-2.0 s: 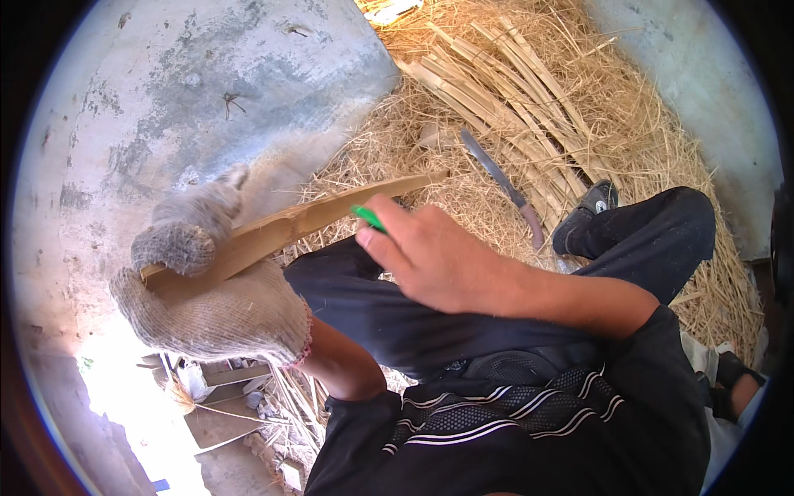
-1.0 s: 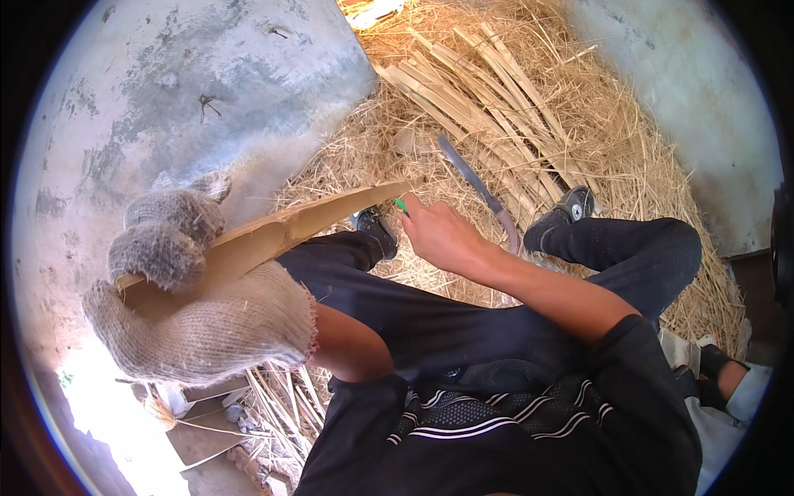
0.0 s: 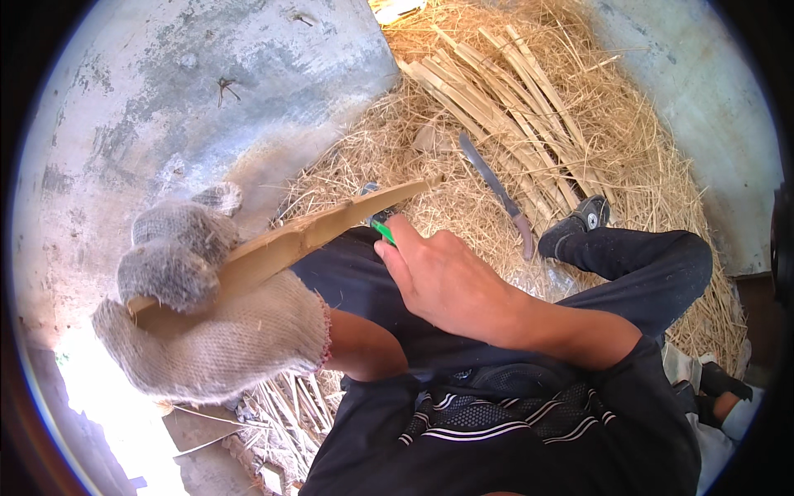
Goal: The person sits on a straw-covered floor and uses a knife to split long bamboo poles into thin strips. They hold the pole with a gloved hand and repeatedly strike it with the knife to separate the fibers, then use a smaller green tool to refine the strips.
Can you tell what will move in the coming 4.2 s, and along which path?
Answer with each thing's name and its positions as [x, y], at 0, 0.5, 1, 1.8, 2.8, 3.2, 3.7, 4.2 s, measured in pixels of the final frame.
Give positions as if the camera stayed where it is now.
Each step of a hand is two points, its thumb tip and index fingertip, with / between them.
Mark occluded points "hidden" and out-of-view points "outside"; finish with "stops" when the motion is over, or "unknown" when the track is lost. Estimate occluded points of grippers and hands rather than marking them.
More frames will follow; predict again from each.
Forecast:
split bamboo strip: [301, 236] [318, 238] [315, 241] [307, 244] [318, 237] [320, 218] [321, 204] [347, 205]
small green-handled knife: [380, 228] [360, 250] [367, 226] [378, 229] [403, 217] [406, 208] [383, 207] [394, 206]
left hand: [126, 289]/[126, 232] [174, 236]/[149, 240] [159, 273]/[179, 223] [125, 302]/[227, 308] [126, 284]/[217, 287] [124, 267]/[173, 203] [132, 227]/[118, 211] [127, 286]/[128, 186]
right hand: [381, 258]/[394, 238] [373, 277]/[384, 251] [370, 262]/[384, 244] [382, 260]/[393, 241] [397, 241]/[411, 233] [398, 228]/[411, 215] [385, 233]/[400, 221] [400, 223]/[412, 215]

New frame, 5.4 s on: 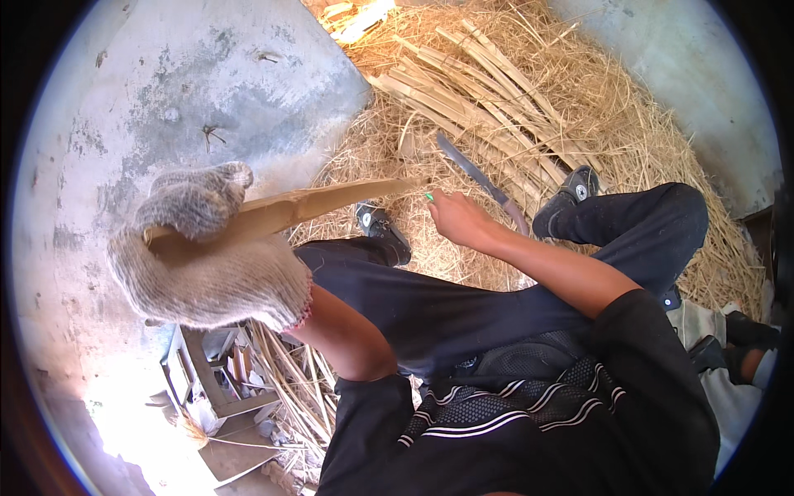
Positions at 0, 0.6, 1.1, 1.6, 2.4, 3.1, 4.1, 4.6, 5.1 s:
split bamboo strip: [295, 207] [282, 203] [275, 212] [277, 215] [263, 215] [251, 211] [249, 216] [261, 215] [252, 212]
small green-handled knife: [428, 196] [338, 216] [366, 214] [361, 222] [388, 195] [369, 195] [359, 197] [411, 188] [385, 196]
left hand: [142, 236]/[143, 196] [119, 232]/[181, 221] [127, 245]/[199, 267] [128, 245]/[190, 264] [129, 254]/[174, 254] [123, 248]/[139, 215] [128, 254]/[135, 220] [131, 267]/[139, 236] [121, 248]/[142, 210]
right hand: [425, 208]/[434, 203] [342, 232]/[356, 224] [367, 236]/[379, 221] [368, 238]/[380, 230] [392, 210]/[396, 197] [369, 203]/[380, 201] [367, 206]/[377, 200] [408, 201]/[417, 192] [384, 203]/[389, 195]

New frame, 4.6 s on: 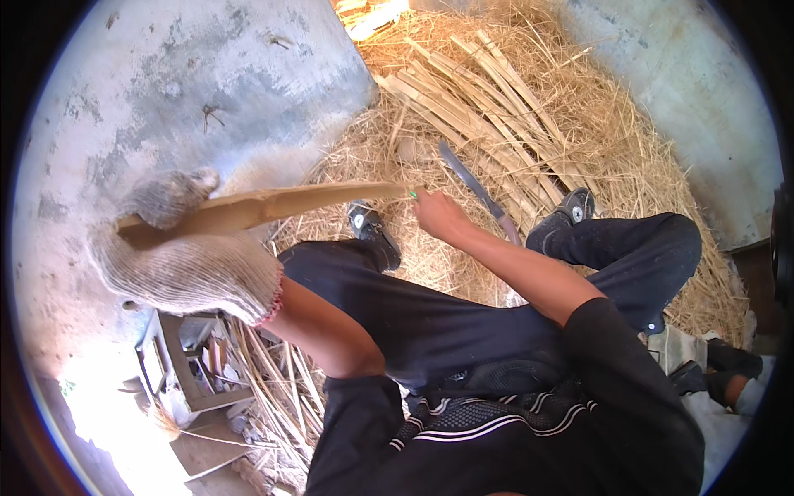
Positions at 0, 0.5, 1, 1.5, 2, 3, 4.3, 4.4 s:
split bamboo strip: [266, 206] [260, 201] [270, 207] [242, 199] [257, 188] [243, 191] [300, 210] [299, 208]
small green-handled knife: [413, 195] [389, 200] [415, 193] [405, 188] [418, 200] [404, 172] [329, 219] [355, 210]
left hand: [116, 249]/[128, 214] [108, 225]/[136, 184] [132, 212]/[150, 182] [110, 205]/[144, 206] [114, 191]/[139, 193] [101, 200]/[144, 198] [124, 255]/[140, 183] [124, 258]/[138, 184]
right hand: [410, 207]/[419, 199] [388, 206]/[393, 199] [423, 197]/[428, 198] [404, 190]/[410, 194] [418, 205]/[426, 204] [406, 185]/[410, 183] [352, 249]/[361, 227] [363, 237]/[375, 222]

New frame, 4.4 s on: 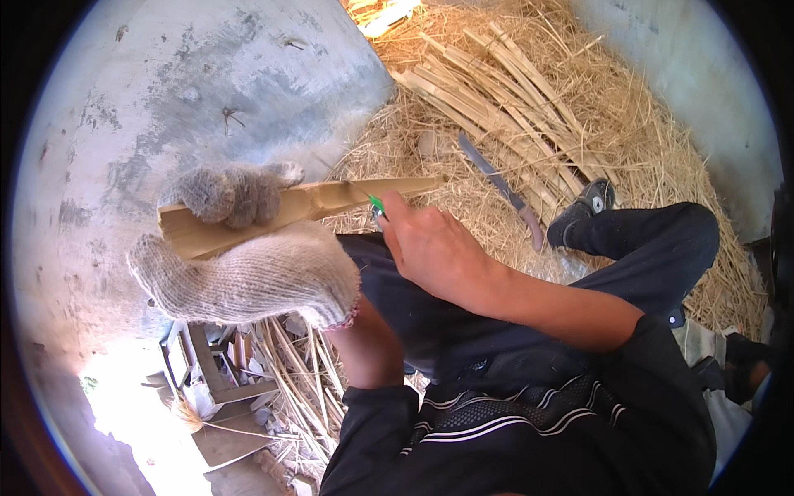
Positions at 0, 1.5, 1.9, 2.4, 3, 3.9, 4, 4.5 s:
split bamboo strip: [318, 200] [264, 242] [277, 236] [271, 224] [287, 213] [289, 212] [291, 209] [284, 202]
small green-handled knife: [373, 201] hidden hidden [368, 206] [369, 208] [384, 201] [394, 200] [384, 199]
left hand: [150, 249]/[163, 182] [184, 305]/[189, 246] [192, 297]/[196, 239] [149, 279]/[188, 235] [150, 283]/[167, 212] [154, 286]/[172, 210] [148, 280]/[180, 220] [147, 255]/[171, 210]

